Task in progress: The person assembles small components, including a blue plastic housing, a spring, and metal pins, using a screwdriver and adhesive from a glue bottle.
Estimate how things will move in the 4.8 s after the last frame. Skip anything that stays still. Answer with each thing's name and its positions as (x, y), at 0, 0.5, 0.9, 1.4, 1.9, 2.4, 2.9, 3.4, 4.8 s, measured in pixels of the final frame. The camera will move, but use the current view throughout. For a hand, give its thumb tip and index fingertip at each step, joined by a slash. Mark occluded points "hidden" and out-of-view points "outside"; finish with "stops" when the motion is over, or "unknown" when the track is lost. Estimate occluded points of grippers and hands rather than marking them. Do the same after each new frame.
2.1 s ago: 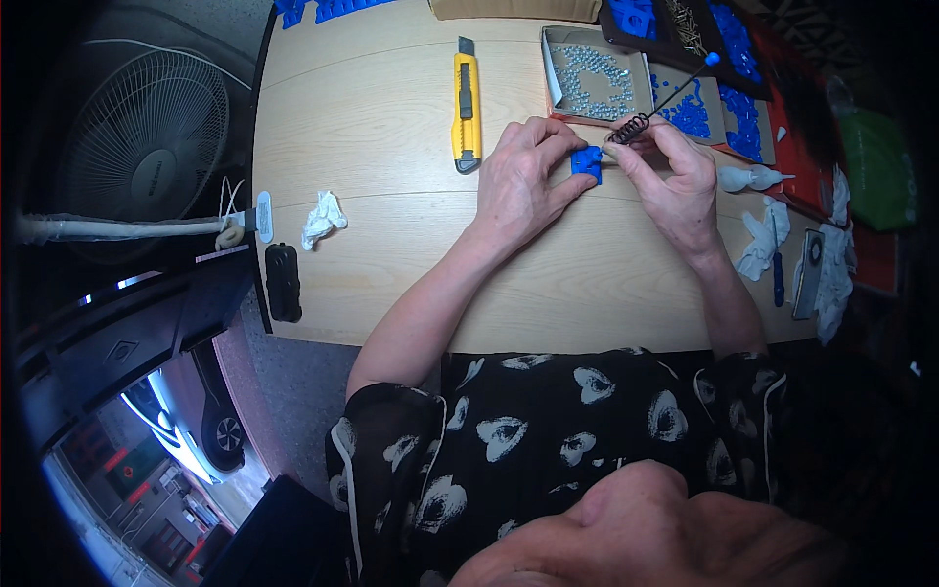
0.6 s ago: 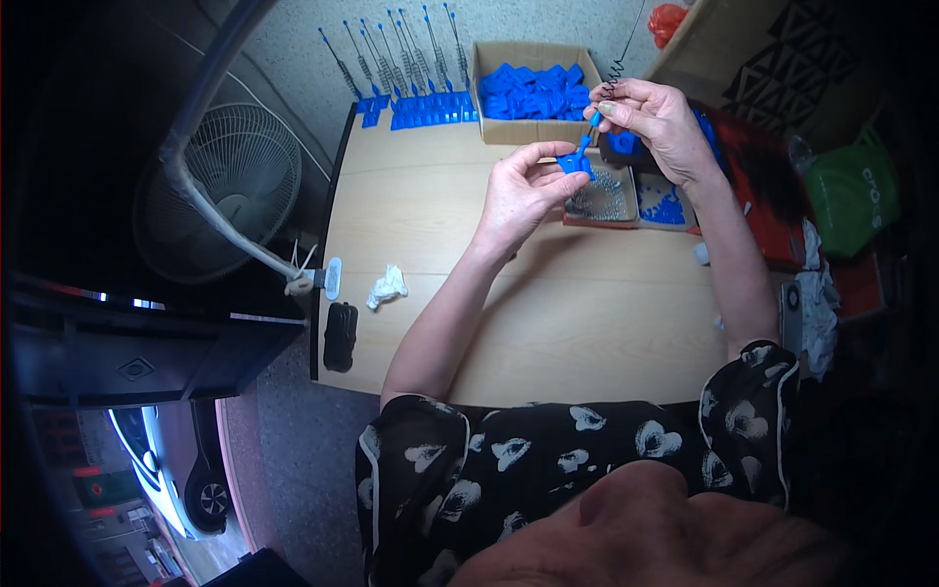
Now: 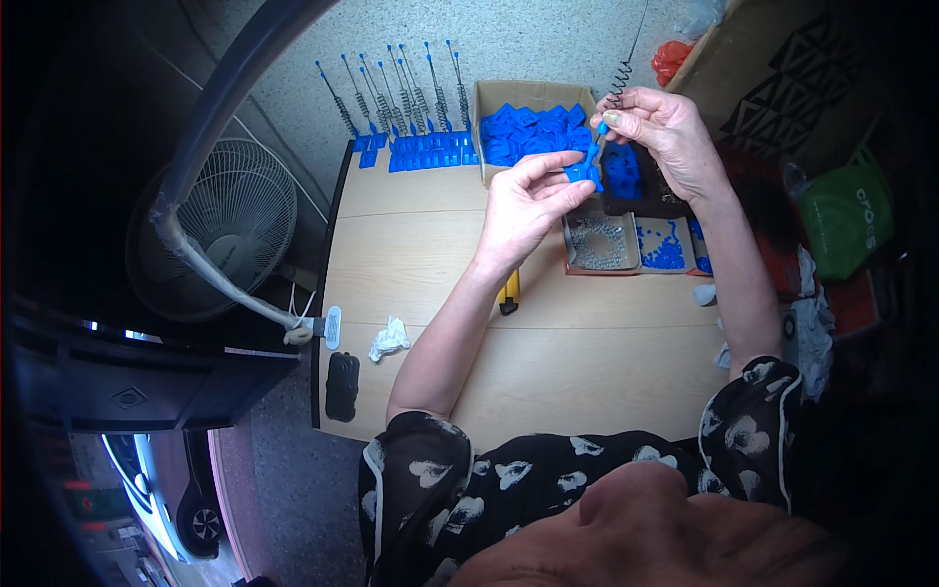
toy antenna with blue base and coiled spring: (607, 114) (599, 101) (605, 98) (615, 102) (620, 106) (625, 106) (626, 107) (628, 109) (634, 113)
left hand: (589, 188)/(580, 158) (579, 172)/(576, 150) (580, 162)/(582, 145) (588, 165)/(591, 146) (596, 168)/(597, 148) (606, 173)/(605, 148) (613, 175)/(610, 148) unknown
right hand: (614, 114)/(601, 106) (601, 103)/(600, 90) (606, 99)/(605, 83) (618, 108)/(614, 91) (622, 113)/(618, 95) (628, 115)/(625, 95) (630, 118)/(626, 98) (633, 120)/(628, 99) (638, 122)/(634, 102)

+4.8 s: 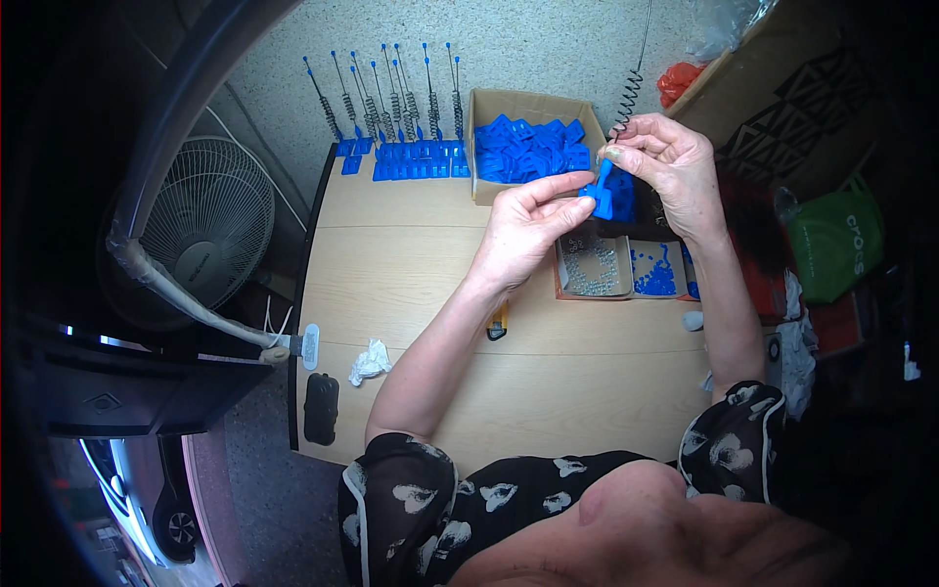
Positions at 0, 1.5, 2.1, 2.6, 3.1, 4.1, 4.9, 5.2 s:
toy antenna with blue base and coiled spring: (613, 141) (632, 171) (608, 230) (602, 290) (601, 294) (599, 292) (587, 296) (589, 294)
left hand: (590, 204)/(589, 177) (605, 250)/(605, 212) (602, 297)/(595, 251) (586, 335)/(584, 290) (582, 332)/(580, 299) (582, 332)/(572, 301) (574, 338)/(569, 306) (576, 338)/(572, 302)
right hand: (616, 151)/(614, 130) (636, 193)/(620, 179) (611, 249)/(606, 244) (597, 305)/(596, 300) (598, 305)/(597, 301) (596, 305)/(598, 303) stops

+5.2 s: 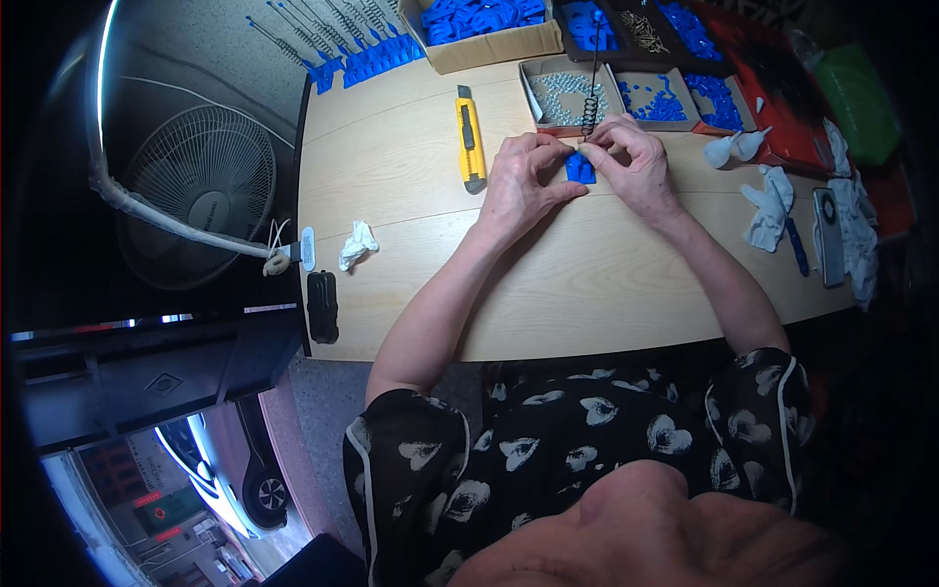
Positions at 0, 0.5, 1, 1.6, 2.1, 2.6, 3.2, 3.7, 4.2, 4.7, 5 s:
toy antenna with blue base and coiled spring: (585, 138) (597, 141) (604, 145) (605, 145) (606, 142) (610, 142) (610, 140) (604, 134) (561, 70) (463, 33) (464, 38)
left hand: (583, 193)/(569, 152) (551, 148)/(533, 172) (543, 135)/(546, 175) (556, 137)/(542, 179) (559, 140)/(547, 174) (561, 138)/(548, 178) (562, 137)/(549, 177) (597, 196)/(574, 155) (557, 155)/(556, 118) (465, 120)/(494, 92) (451, 132)/(496, 102)
right hand: (587, 147)/(593, 147) (595, 156)/(604, 155) (600, 155)/(609, 158) (602, 155)/(610, 155) (600, 154)/(608, 152) (603, 155)/(611, 155) (604, 154)/(609, 151) (604, 145)/(604, 142) (567, 81)/(560, 81) (521, 50)/(507, 54) (514, 60)/(500, 65)

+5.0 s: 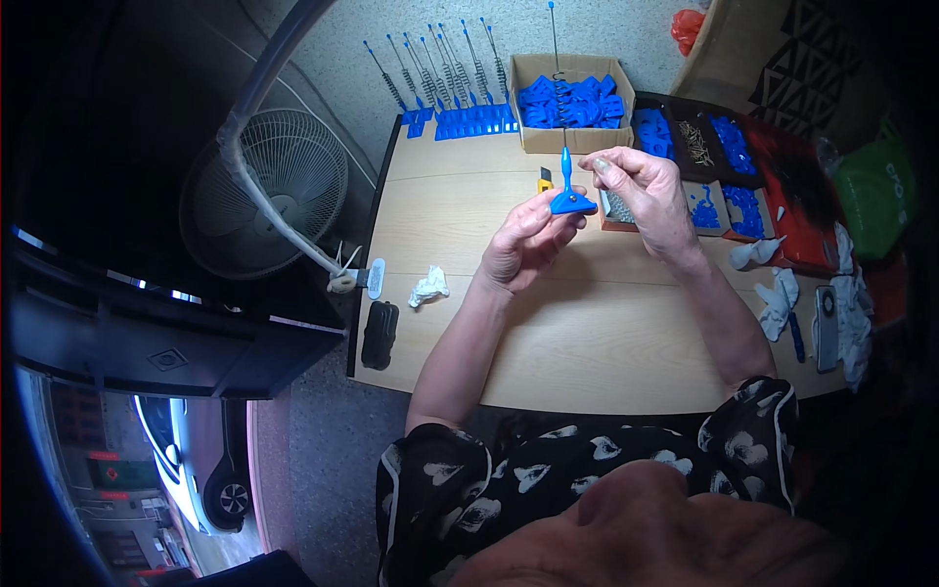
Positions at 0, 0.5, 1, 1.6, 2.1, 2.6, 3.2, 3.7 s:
toy antenna with blue base and coiled spring: (565, 135) (633, 174) (651, 203) (637, 232) (641, 230) (638, 235) (638, 234) (641, 222)
left hand: (544, 209)/(575, 191) (607, 239)/(604, 205) (622, 256)/(616, 220) (623, 265)/(619, 237) (619, 259)/(617, 225) (600, 241)/(604, 233) (620, 229)/(616, 204) (648, 220)/(643, 206)
right hand: (600, 163)/(586, 163) (633, 180)/(625, 177) (645, 213)/(641, 210) (638, 238)/(639, 235) (636, 239)/(638, 238) (634, 241)/(640, 243) (634, 240)/(641, 241) (632, 237)/(628, 224)

